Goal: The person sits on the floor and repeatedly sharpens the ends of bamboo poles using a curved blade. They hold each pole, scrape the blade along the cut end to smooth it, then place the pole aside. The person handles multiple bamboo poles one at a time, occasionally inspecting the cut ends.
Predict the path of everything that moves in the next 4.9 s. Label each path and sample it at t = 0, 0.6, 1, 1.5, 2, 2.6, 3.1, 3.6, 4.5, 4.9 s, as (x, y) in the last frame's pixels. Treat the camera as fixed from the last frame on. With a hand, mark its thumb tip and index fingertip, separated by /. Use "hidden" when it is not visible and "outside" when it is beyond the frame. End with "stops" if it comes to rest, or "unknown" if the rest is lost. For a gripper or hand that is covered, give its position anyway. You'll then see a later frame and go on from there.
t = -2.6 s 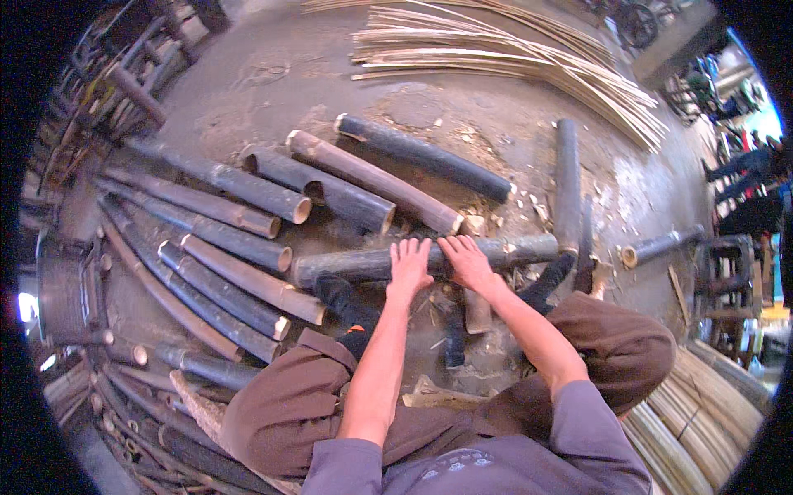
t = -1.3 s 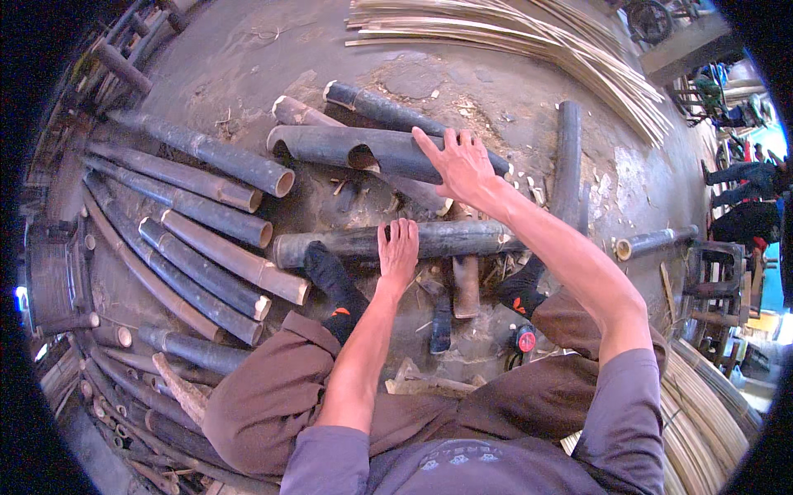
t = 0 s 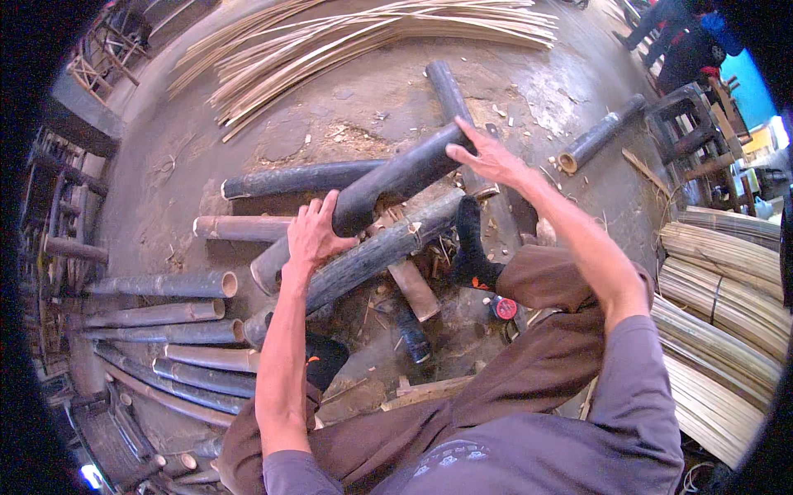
dark bamboo tube with two round holes: (365, 202) (364, 227) (358, 231) (362, 226) (356, 229) (356, 231) (356, 230) (348, 218) (349, 231) (352, 230)
curved knife with black handle: (408, 329) (408, 329) (408, 329) (418, 357) (417, 294) (402, 269) (401, 272) (379, 299) (320, 308) (320, 313)
left hand: (348, 242)/(333, 192) (353, 260)/(340, 214) (351, 262)/(338, 215) (353, 258)/(340, 212) (355, 257)/(340, 212) (357, 256)/(342, 212) (356, 257)/(341, 212) (356, 249)/(342, 207) (367, 250)/(351, 211) (366, 249)/(352, 207)
right hand: (451, 155)/(458, 125) (444, 172)/(457, 174) (442, 173)/(455, 176) (402, 335)/(404, 314) (412, 305)/(425, 276) (395, 264)/(400, 256) (394, 264)/(399, 259) (376, 296)/(378, 284) (321, 312)/(324, 307) (325, 327)/(327, 303)

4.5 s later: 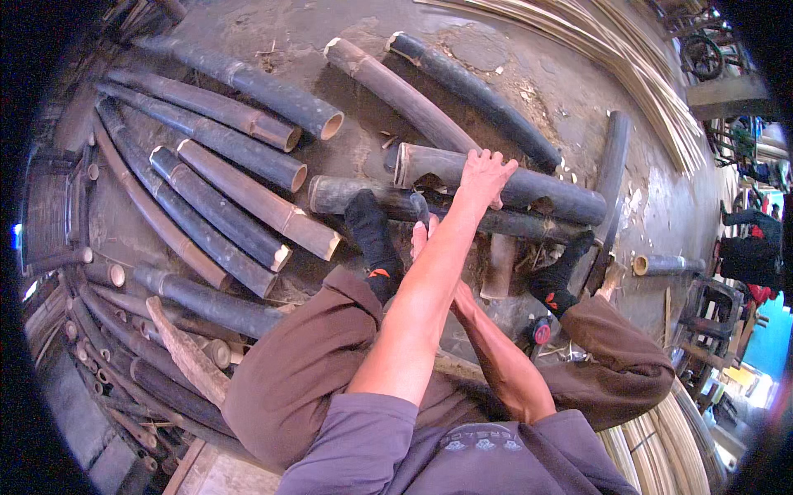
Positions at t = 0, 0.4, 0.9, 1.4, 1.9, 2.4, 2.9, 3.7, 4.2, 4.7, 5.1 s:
dark bamboo tube with two round holes: (506, 182) (506, 183) (500, 67) (346, 95) stops
long weathered gray-black bamboo pole: (444, 209) (444, 209) (444, 209) (444, 209) (464, 205) stops
reddish-brown bamboo tube: (406, 99) (406, 99) (406, 99) (406, 99) (406, 99) (406, 99) (415, 110) (446, 75) (495, 40) (524, 25) (605, 138)
curved knife with black handle: (423, 223) (421, 227) (516, 310) (490, 315) (502, 299) (515, 297) (505, 316) (513, 302) (508, 297) (504, 302) (516, 313)
left hand: (495, 206)/(511, 166) (494, 204)/(514, 163) (509, 112)/(463, 75) (369, 108)/(343, 87) (473, 219)/(472, 174) (445, 217)/(474, 183) (463, 155)/(428, 149) (477, 107)/(492, 104) (535, 88)/(534, 83) (581, 41)/(549, 37) (625, 184)/(614, 132)
right hand: (415, 226)/(417, 222) (411, 243)/(423, 221) (515, 294)/(515, 291) (480, 296)/(488, 281) (496, 285)/(505, 270) (520, 290)/(526, 278) (507, 302)/(500, 301) (522, 291)/(516, 282) (517, 286)/(509, 286) (513, 290)/(507, 282) (525, 299)/(516, 301)

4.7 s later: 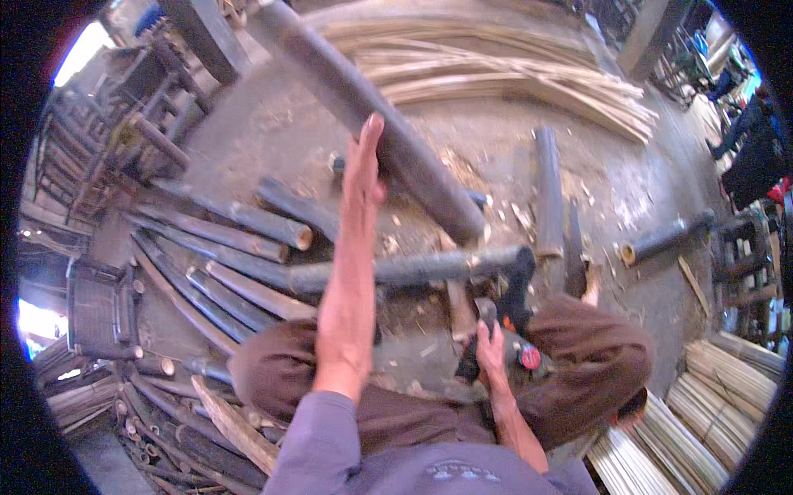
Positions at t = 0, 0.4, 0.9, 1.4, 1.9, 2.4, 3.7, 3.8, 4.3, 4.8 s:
long weathered gray-black bamboo pole: (409, 270) (409, 270) (409, 270) (409, 270) (409, 270) (409, 270) (422, 256) (419, 255) (415, 276) (415, 276)
reddish-brown bamboo tube: (375, 120) (470, 162) (471, 177) (466, 177) (465, 158) (364, 190) (375, 188) stops
curved knife with black handle: (481, 338) (486, 343) (486, 343) (483, 295) (496, 318) (540, 323) (590, 393) (590, 393) hidden hidden
chisel with black-wrapped handle: hidden hidden hidden hidden hidden hidden (624, 413) (643, 403) (537, 226) (529, 267)
crooked wooden club mallet: (592, 285) (592, 285) (592, 285) (592, 285) (592, 285) (592, 285) (592, 285) (592, 285) (586, 302) (611, 307)
left hand: (375, 119)/(385, 121) (490, 188)/(469, 154) (490, 202)/(467, 169) (482, 208)/(460, 175) (476, 233)/(451, 207) (401, 204)/(374, 210) (420, 275)/(420, 242) (425, 272)/(426, 244) (539, 242)/(541, 219) (536, 285)/(534, 256)
right hand: (480, 324)/(479, 320) (487, 327)/(483, 332) (487, 329)/(483, 331) (476, 284)/(479, 284) (491, 303)/(497, 306) (546, 305)/(538, 314) (621, 423)/(633, 414) (638, 410)/(651, 403) (602, 273)/(614, 266) (601, 338)/(607, 340)

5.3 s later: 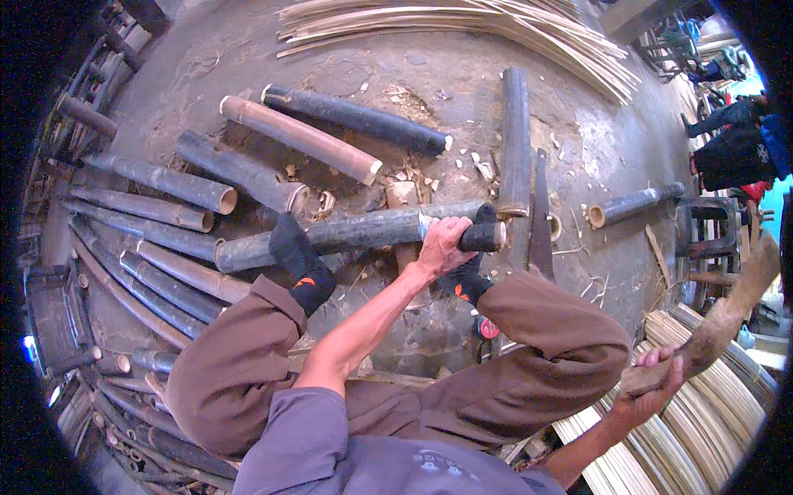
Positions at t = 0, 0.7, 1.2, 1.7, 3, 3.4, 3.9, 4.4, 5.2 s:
chisel with black-wrapped handle: (466, 235) (458, 232) (457, 226) (449, 228) (458, 225) (410, 133) (336, 236) (337, 232) (341, 229)
crooked wooden club mallet: (719, 324) (683, 303) (513, 244) (529, 246) (600, 226) (593, 226) (397, 150) (380, 167) (356, 171)
left hand: (474, 251)/(470, 229) (468, 248)/(463, 224) (461, 243)/(456, 218) (453, 246)/(449, 225) (465, 235)/(460, 223) (437, 141)/(432, 139) (352, 234)/(339, 223) (355, 230)/(342, 222) (359, 227)/(346, 218)
right hand: (679, 358)/(673, 343) (639, 344)/(644, 332) (489, 286)/(524, 273) (505, 285)/(538, 277) (548, 282)/(566, 273) (543, 278)/(575, 261) (422, 260)/(465, 182) (401, 267)/(429, 193) (385, 269)/(400, 192)

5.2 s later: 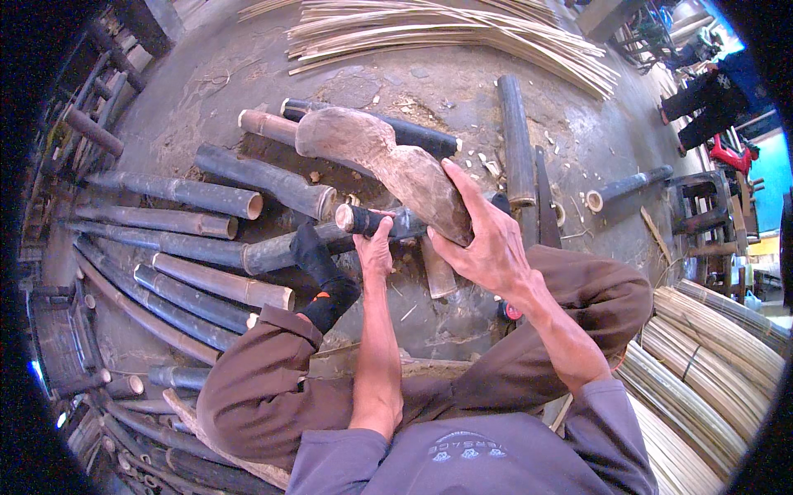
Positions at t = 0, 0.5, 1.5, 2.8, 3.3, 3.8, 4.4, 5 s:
chisel with black-wrapped handle: (373, 223) (373, 222) hidden (404, 223) (506, 231) (487, 214) (496, 217) (481, 213)
crooked wooden club mallet: (392, 163) (319, 98) (122, 126) (440, 186) (633, 226) (528, 222) (613, 216) (523, 208)
left hand: (391, 219)/(377, 213) (398, 218)/(382, 209) (394, 214)/(378, 203) (427, 217)/(411, 208) (515, 244)/(515, 222) (494, 228)/(492, 204) (511, 229)/(501, 207) (499, 223)/(489, 206)
right hand: (439, 233)/(453, 161) (389, 197)/(418, 89) (247, 200)/(214, 76) (483, 245)/(494, 185) (606, 267)/(633, 254) (506, 267)/(539, 255) (583, 256)/(614, 247) (528, 243)/(548, 237)

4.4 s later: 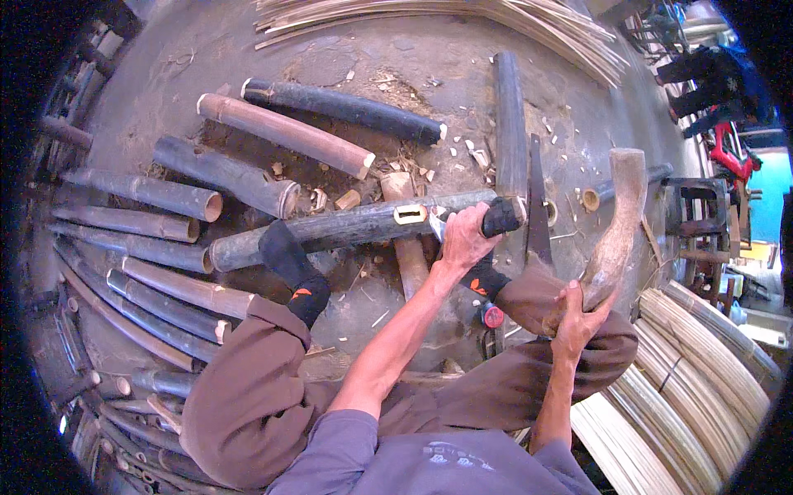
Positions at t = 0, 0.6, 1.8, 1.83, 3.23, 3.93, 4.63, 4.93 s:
chisel with black-wrapped handle: (482, 222) (465, 215) (350, 219) (350, 217) (411, 221) (471, 217) (384, 178) (353, 229)
crooked wooden club mallet: (616, 241) (514, 218) (436, 158) (434, 156) (439, 144) (628, 228) (491, 208) (329, 125)
left hand: (498, 236)/(488, 211) (485, 227)/(475, 207) (370, 216)/(361, 209) (370, 216)/(362, 209) (436, 222)/(424, 213) (481, 230)/(469, 210) (424, 189)/(409, 175) (377, 226)/(361, 212)
right hand: (576, 283)/(612, 274) (516, 260)/(539, 254) (442, 244)/(487, 186) (440, 243)/(486, 184) (469, 227)/(502, 159) (574, 271)/(612, 264) (476, 266)/(513, 233) (393, 227)/(421, 130)

